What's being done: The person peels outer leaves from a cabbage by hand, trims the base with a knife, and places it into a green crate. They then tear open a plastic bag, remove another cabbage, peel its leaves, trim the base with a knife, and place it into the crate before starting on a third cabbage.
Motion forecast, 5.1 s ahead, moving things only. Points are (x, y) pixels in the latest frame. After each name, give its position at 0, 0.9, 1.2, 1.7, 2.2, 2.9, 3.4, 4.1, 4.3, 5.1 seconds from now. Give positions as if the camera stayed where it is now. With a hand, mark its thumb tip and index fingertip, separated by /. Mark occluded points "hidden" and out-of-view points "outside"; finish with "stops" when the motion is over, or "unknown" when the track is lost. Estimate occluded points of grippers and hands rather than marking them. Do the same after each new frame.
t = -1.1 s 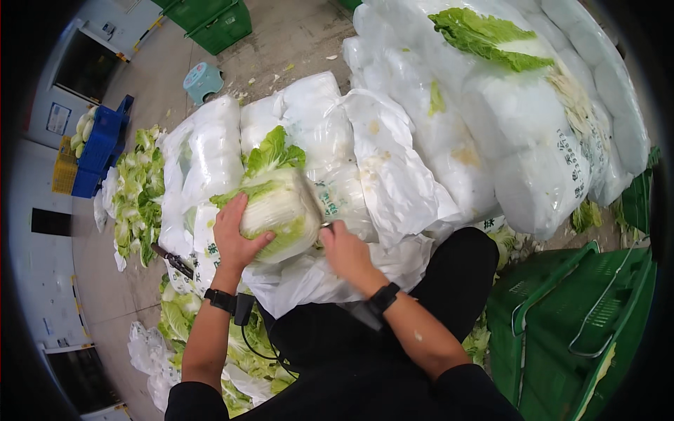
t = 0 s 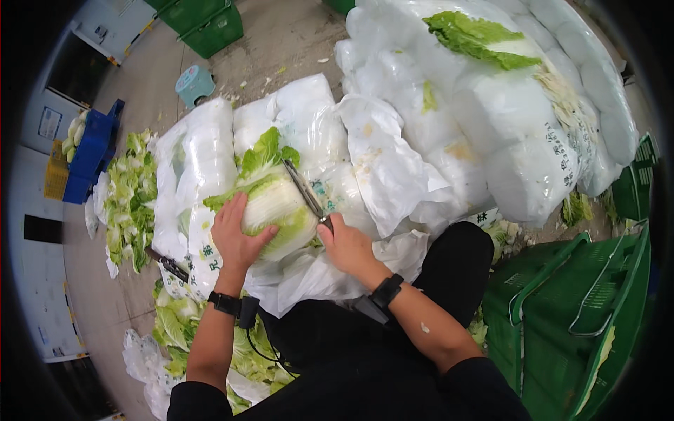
napa cabbage: (276, 215) (283, 217) (276, 220) (279, 219) (280, 225) (267, 229) (272, 230) (276, 234) (278, 233) (296, 240)
knife with brown handle: (311, 200) (319, 194) (313, 200) (358, 156) (554, 110) stops
pale green cabbage leaf: hidden hidden hidden hidden hidden hidden (348, 174) (236, 327) hidden hidden
left hand: (275, 228)/(243, 196) (287, 232)/(255, 191) (279, 233)/(251, 191) (269, 238)/(246, 195) (282, 242)/(254, 199) (250, 234)/(248, 214) (251, 215)/(244, 193) (260, 232)/(246, 203) (246, 233)/(231, 211) (284, 241)/(306, 222)
right hand: (320, 227)/(333, 221) (331, 218)/(343, 220) (328, 225)/(339, 223) (384, 191)/(392, 185) (417, 187)/(425, 143) (276, 232)/(270, 193) (319, 216)/(315, 201) (329, 216)/(338, 190) (327, 192)/(315, 196) (372, 244)/(341, 252)

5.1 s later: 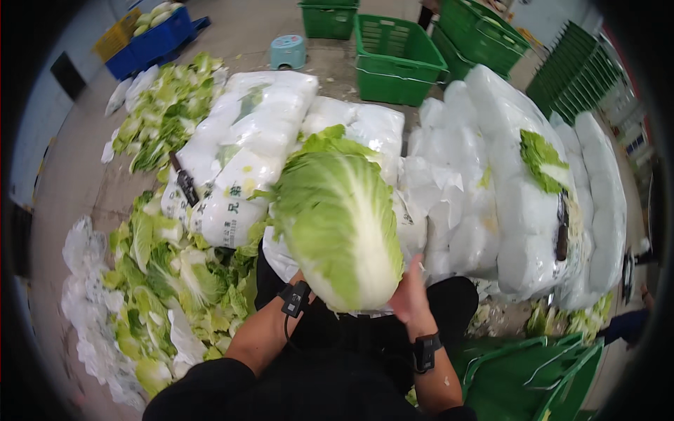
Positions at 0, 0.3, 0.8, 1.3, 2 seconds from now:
napa cabbage: (337, 226) (331, 227) (329, 221) (321, 263) (483, 288)
large green cabbage leaf: hidden hidden (451, 227) (412, 250) hidden
left hand: (329, 222)/(352, 217) (328, 226)/(350, 219) (342, 242)/(358, 235) (325, 274)/(330, 264) (405, 320)/(430, 311)
right hand: (407, 256)/(374, 254) (364, 247)/(371, 217) (424, 259)/(399, 260) (443, 288)/(424, 294) unknown

